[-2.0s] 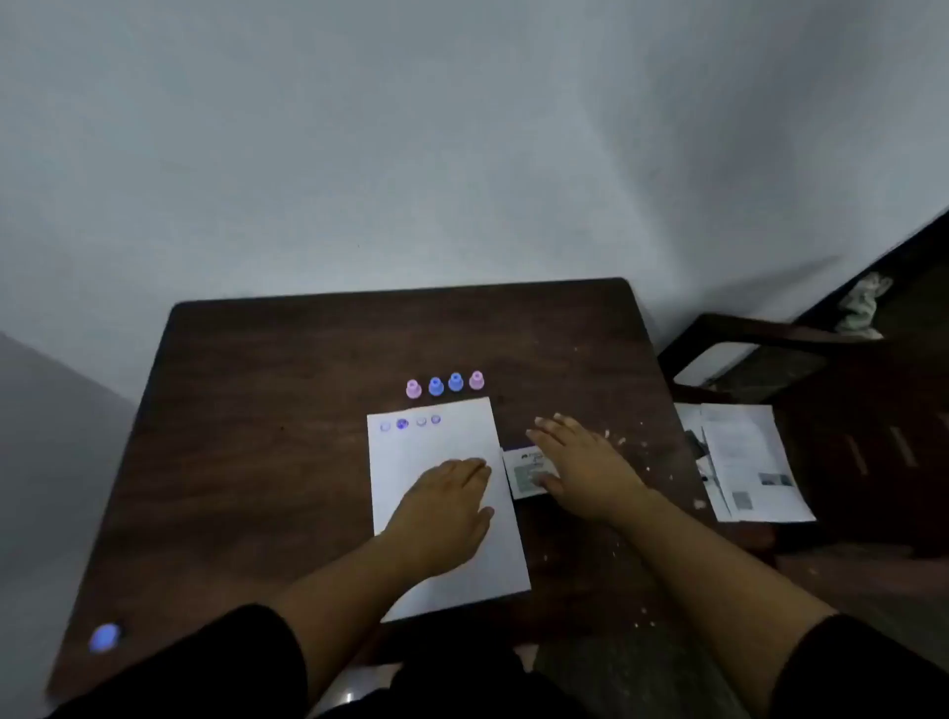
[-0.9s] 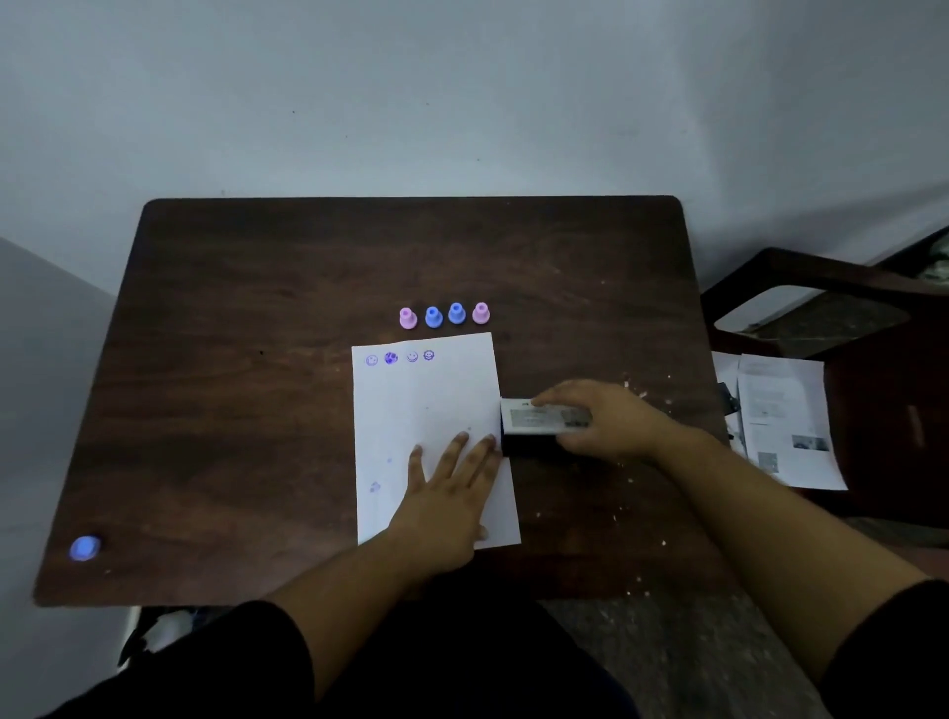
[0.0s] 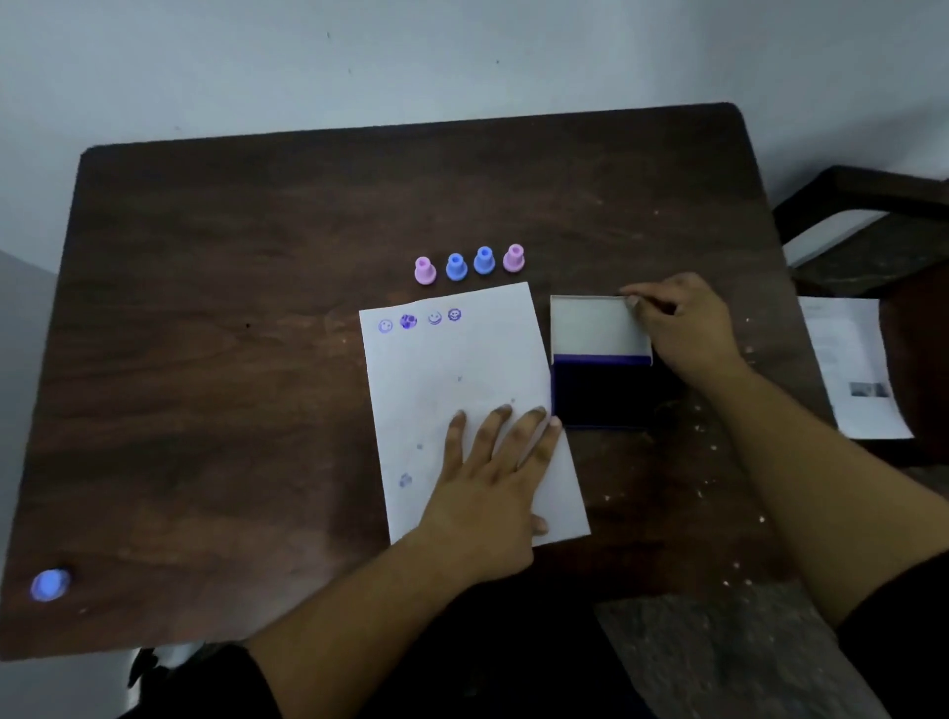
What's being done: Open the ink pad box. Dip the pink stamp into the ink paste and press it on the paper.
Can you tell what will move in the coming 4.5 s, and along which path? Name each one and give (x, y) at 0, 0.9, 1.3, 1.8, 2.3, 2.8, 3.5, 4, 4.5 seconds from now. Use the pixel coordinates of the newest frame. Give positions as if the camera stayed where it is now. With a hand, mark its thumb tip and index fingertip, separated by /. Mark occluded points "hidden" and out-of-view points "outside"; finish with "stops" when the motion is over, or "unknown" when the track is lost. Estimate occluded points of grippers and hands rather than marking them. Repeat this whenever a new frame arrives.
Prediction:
ink pad box with white lid: (601, 357) (571, 382) (546, 538) stops
pink stamp: (513, 258) (513, 258) (513, 258) (513, 258) (513, 258) (513, 258) (576, 359) (570, 381) (568, 383)
left hand: (547, 517)/(554, 415) (539, 505)/(547, 430) (517, 438)/(518, 386) (496, 440)/(499, 378) (501, 432)/(505, 376) (491, 432)/(503, 376) (489, 444)/(504, 381) stops
right hand: (633, 298)/(625, 290) (626, 305)/(610, 291) (538, 368)/(532, 343) (512, 361)/(504, 342) (545, 333)/(534, 320) (508, 274)/(511, 240) (570, 377)/(572, 358) (566, 398)/(575, 383) (562, 399)/(571, 389)

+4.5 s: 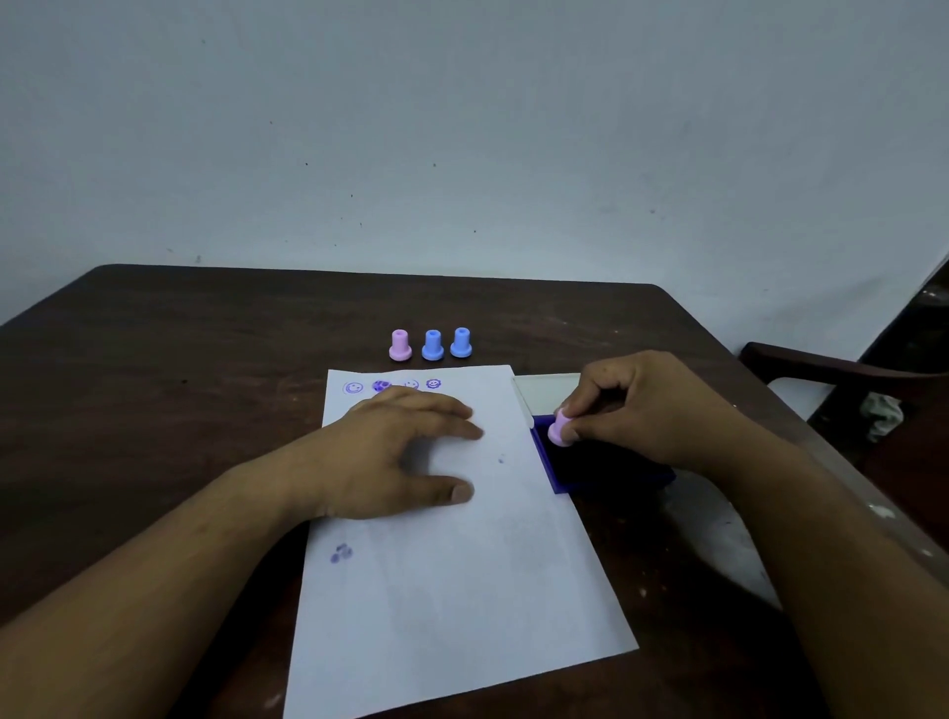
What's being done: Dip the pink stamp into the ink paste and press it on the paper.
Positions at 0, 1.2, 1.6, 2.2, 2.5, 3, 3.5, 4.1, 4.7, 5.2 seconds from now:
pink stamp: (562, 428) (560, 426) (489, 344) (449, 367) (452, 371) (451, 372) (451, 373) (451, 372) (500, 325) (485, 339)
right hand: (558, 439)/(567, 422) (564, 438)/(567, 423) (489, 353)/(494, 329) (451, 378)/(460, 359) (451, 385)/(459, 367) (450, 383)/(461, 372) (451, 377)/(465, 373) (451, 377)/(461, 368) (496, 333)/(506, 310) (487, 345)/(485, 312)

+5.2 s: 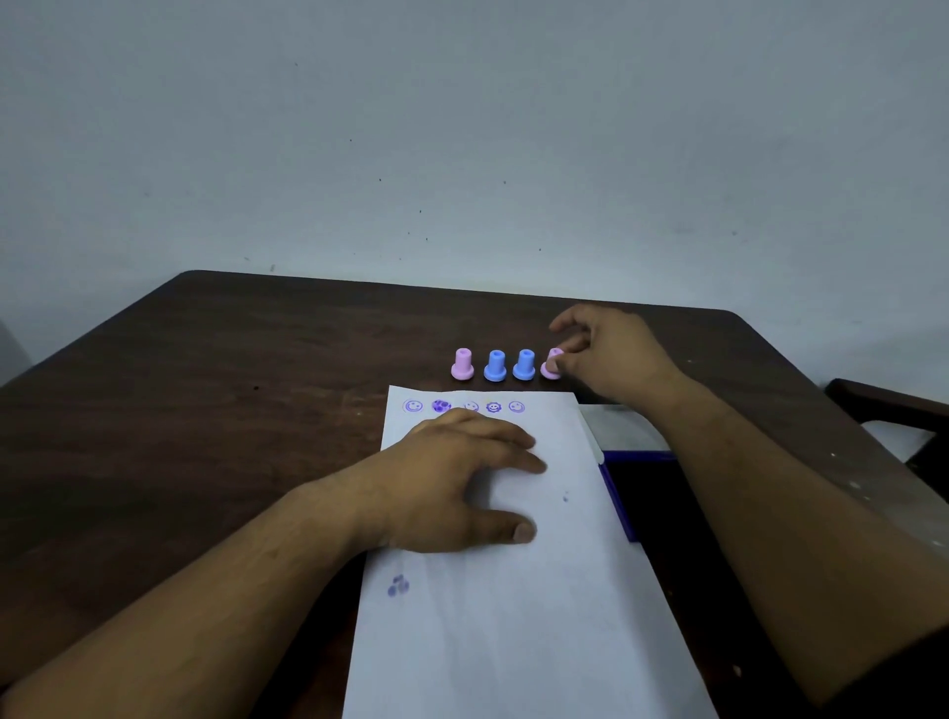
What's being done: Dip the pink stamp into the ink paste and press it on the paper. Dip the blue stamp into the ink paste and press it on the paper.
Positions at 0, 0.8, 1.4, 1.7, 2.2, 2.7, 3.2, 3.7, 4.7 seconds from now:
blue stamp: (523, 365) (523, 365) (585, 327) (652, 451) (639, 471) (637, 473) (638, 472) (587, 377) (541, 397)
right hand: (553, 370)/(553, 334) (543, 373)/(538, 324) (588, 330)/(588, 309) (650, 462)/(672, 441) (637, 475)/(646, 461) (634, 474)/(644, 472) (641, 473)/(639, 472) (595, 371)/(596, 375) (540, 396)/(544, 396)

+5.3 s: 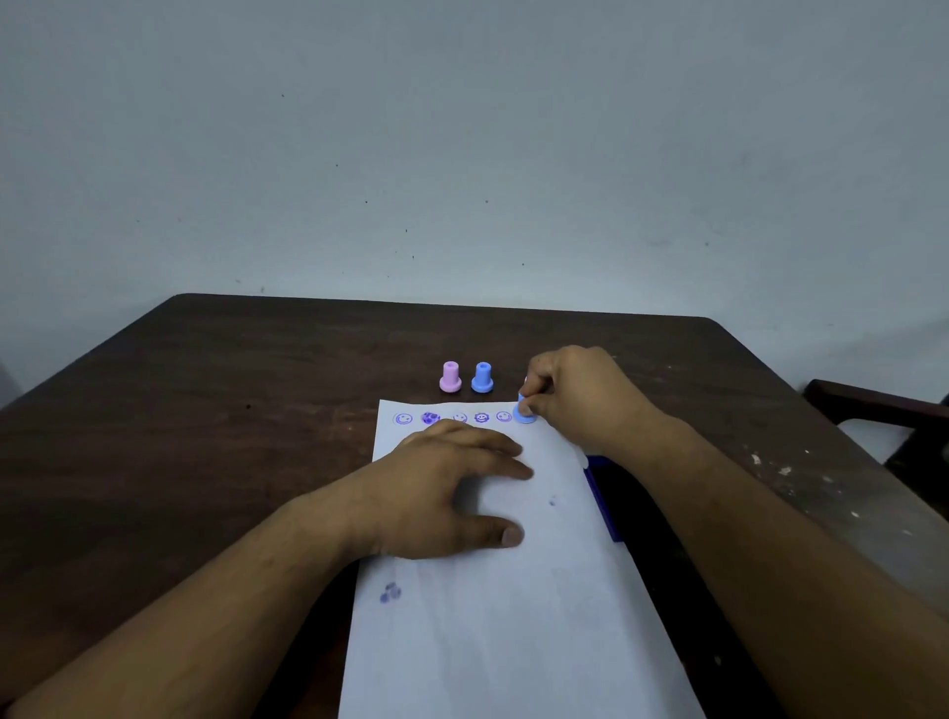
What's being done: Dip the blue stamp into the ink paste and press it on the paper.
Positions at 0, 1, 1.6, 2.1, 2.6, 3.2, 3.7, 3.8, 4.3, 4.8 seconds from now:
blue stamp: (525, 408) (533, 368) (510, 372) stops
blue stamp: (482, 378) (482, 378) (482, 378) (482, 378) (482, 378) (480, 378) (485, 359) (502, 348) (635, 440) (626, 474)
right hand: (524, 406)/(527, 403) (547, 366)/(543, 367) (509, 371)/(509, 348) (511, 373)/(512, 352) (509, 380)/(510, 356) (481, 378)/(474, 349) (491, 360)/(485, 344) (516, 347)/(513, 338) (638, 448)/(648, 435) (628, 475)/(631, 469)

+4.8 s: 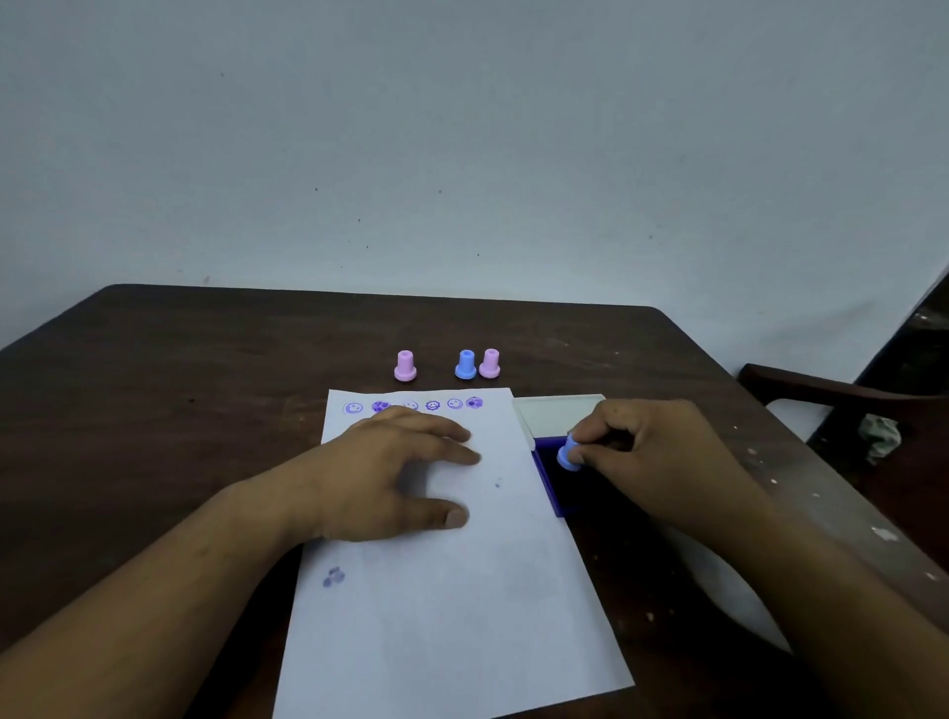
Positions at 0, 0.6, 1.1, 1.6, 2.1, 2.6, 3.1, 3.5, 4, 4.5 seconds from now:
blue stamp: (571, 454) (568, 454) (540, 375) (492, 394) (496, 395) (496, 395) (494, 396) (485, 345) (429, 361) (431, 367)
right hand: (572, 454)/(575, 448) (572, 451)/(574, 455) (547, 370)/(548, 375) (500, 387)/(500, 389) (500, 387)/(504, 387) (500, 392)/(503, 393) (500, 393)/(503, 392) (496, 337)/(499, 339) (429, 358)/(426, 323) (432, 363)/(426, 332)

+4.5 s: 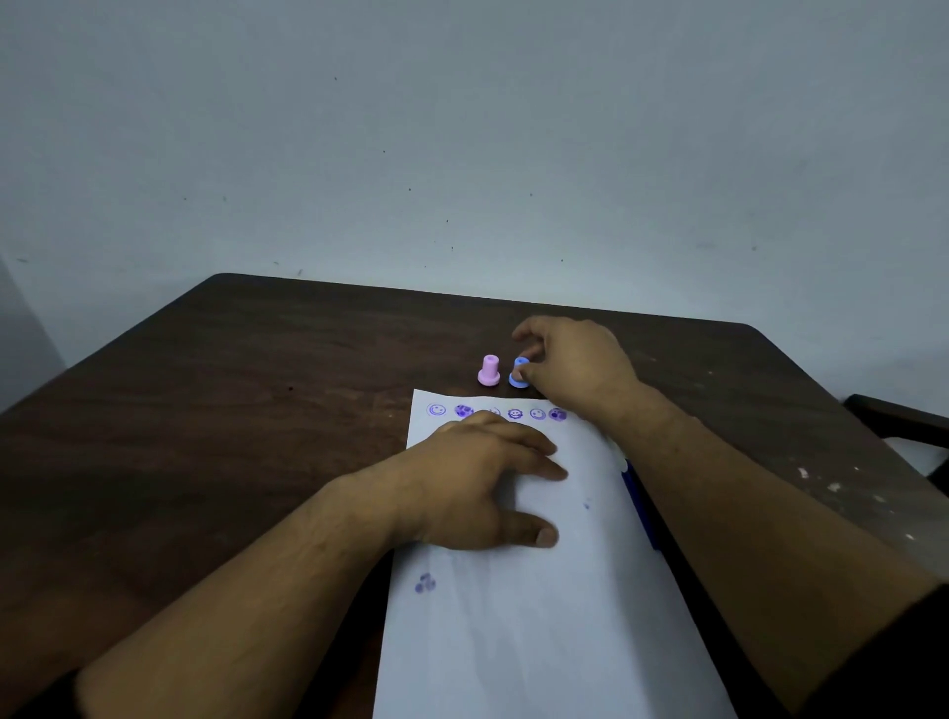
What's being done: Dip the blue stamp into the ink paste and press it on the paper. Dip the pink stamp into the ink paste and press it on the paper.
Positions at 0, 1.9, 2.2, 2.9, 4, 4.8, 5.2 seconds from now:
pink stamp: (489, 371) (684, 482) (677, 487) (673, 489) (436, 420) stops
left hand: (554, 533)/(570, 464) (479, 610)/(482, 460) (403, 703)/(397, 585) (421, 686)/(437, 556) (423, 683)/(445, 551) (423, 693)/(448, 557) (425, 693)/(451, 560)
right hand: (521, 370)/(515, 337) (686, 477)/(692, 472) (678, 480)/(679, 477) (679, 484)/(681, 490) (439, 408)/(434, 411) (433, 414)/(432, 415) (433, 415)/(434, 418)

